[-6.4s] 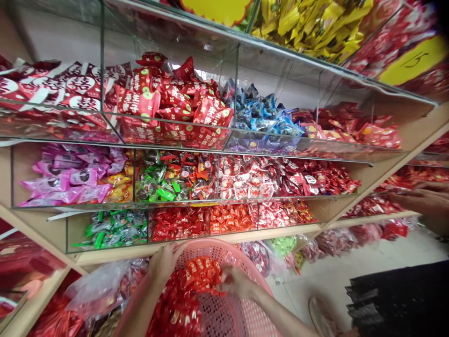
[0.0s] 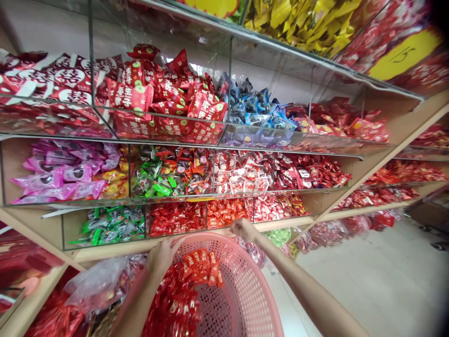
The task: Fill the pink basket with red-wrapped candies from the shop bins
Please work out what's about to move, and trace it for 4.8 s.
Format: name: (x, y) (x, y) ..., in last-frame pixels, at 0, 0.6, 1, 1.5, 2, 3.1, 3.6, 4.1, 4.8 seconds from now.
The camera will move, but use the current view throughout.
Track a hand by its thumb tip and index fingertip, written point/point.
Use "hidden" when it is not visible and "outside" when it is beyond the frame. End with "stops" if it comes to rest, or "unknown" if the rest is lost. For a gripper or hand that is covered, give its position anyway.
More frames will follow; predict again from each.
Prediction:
pink plastic basket: (205, 296) (204, 297) (205, 299) (202, 296) (199, 303) (198, 304) (198, 301) (200, 298) (199, 297)
red-wrapped candy: (234, 227) (225, 211) hidden hidden hidden hidden hidden hidden hidden
orange-red wrapped candy: hidden hidden (214, 235) (194, 256) (210, 257) (214, 258) (213, 259) (204, 259) hidden
left hand: (182, 239)/(176, 240) (182, 239)/(176, 241) (182, 240)/(176, 240) (179, 241)/(175, 242) (176, 261)/(180, 266) (173, 261)/(175, 265) (176, 271)/(174, 271) (182, 260)/(183, 259) (164, 257)/(162, 260)
right hand: (234, 229)/(230, 231) (227, 216)/(223, 218) (220, 233)/(220, 237) (196, 258)/(195, 261) (212, 257)/(211, 262) (215, 260)/(213, 265) (215, 261)/(213, 267) (206, 262)/(204, 266) (184, 275)/(184, 281)

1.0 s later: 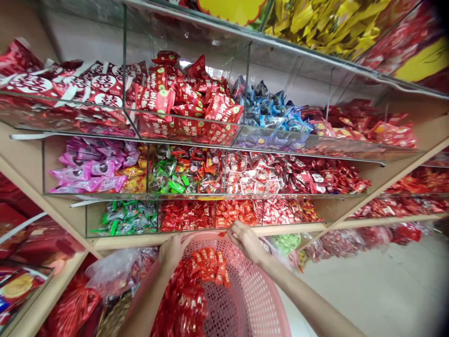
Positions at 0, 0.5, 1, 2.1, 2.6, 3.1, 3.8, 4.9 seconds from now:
pink plastic basket: (212, 296) (210, 293) (207, 299) (205, 299) (206, 297) (207, 295) (207, 293) (212, 285)
orange-red wrapped candy: (223, 234) (203, 253) (218, 255) (222, 257) (221, 258) (212, 257) hidden hidden
left hand: (191, 236)/(186, 237) (188, 238)/(184, 238) (185, 256)/(189, 262) (183, 256)/(184, 260) (185, 266)/(183, 265) (191, 256)/(191, 255) (174, 252)/(173, 255) (176, 244)/(175, 246)
right hand: (229, 233)/(229, 236) (204, 255)/(204, 258) (220, 255)/(219, 260) (223, 259)/(221, 263) (223, 260)/(221, 266) (214, 259)/(212, 264) (192, 271)/(192, 276) (237, 215)/(234, 209)

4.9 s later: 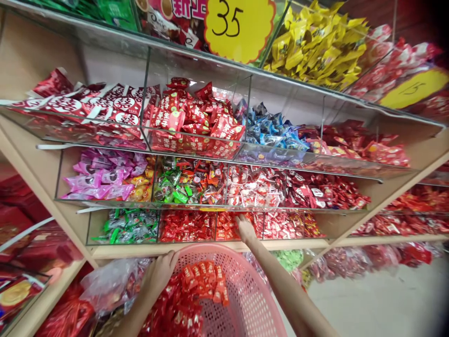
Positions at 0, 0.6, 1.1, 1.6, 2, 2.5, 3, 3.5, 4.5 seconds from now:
orange-red wrapped candy: (239, 219) (237, 225) (198, 265) (194, 265) hidden hidden hidden hidden hidden
orange-red wrapped candy: hidden hidden hidden hidden hidden (243, 227) (240, 227) (238, 227) (203, 258)
right hand: (238, 227)/(235, 220) (235, 228)/(235, 224) (197, 271)/(200, 265) (191, 269)/(198, 260) (218, 235)/(224, 239) (245, 230)/(242, 231) (237, 237)/(235, 232) (237, 234)/(235, 234) (204, 257)/(204, 262)

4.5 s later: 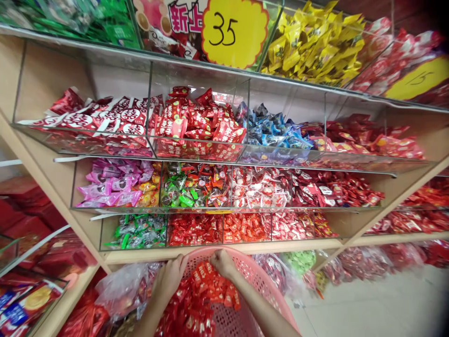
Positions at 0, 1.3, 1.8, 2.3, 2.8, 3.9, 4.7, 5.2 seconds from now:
orange-red wrapped candy: hidden hidden hidden (242, 224) (250, 227) (219, 258) (222, 263) (220, 272)
right hand: (213, 260)/(214, 266) (221, 259)/(221, 264) (242, 231)/(239, 229) (242, 230)/(240, 232) (249, 224)/(247, 227) (219, 258)/(218, 263) (223, 263)/(222, 265) (221, 278)/(221, 270)

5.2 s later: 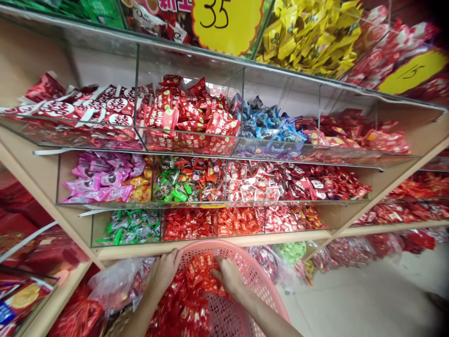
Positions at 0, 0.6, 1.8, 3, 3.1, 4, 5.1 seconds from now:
orange-red wrapped candy: hidden hidden hidden (232, 223) (232, 227) (229, 276) (228, 277)
right hand: (215, 270)/(215, 263) (212, 268)/(213, 265) (229, 222)/(234, 227) (229, 222)/(232, 227) unknown

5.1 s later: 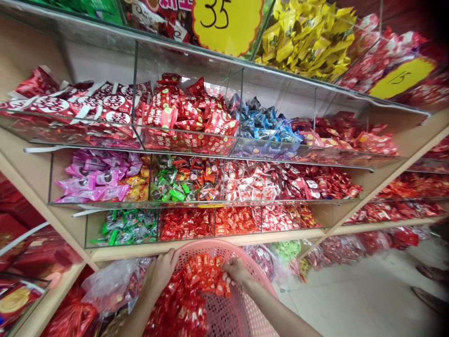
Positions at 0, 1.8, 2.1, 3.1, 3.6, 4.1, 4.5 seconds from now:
red-wrapped candy: hidden (223, 289) (228, 247) hidden hidden hidden hidden
orange-red wrapped candy: hidden hidden hidden (229, 224) (236, 224) (230, 270) (226, 274)
right hand: (220, 264)/(225, 274) (220, 301)/(220, 298) (224, 249)/(225, 254) (228, 228)/(226, 229) (233, 225)/(234, 230) (227, 256)/(232, 261) (219, 259)/(223, 262)

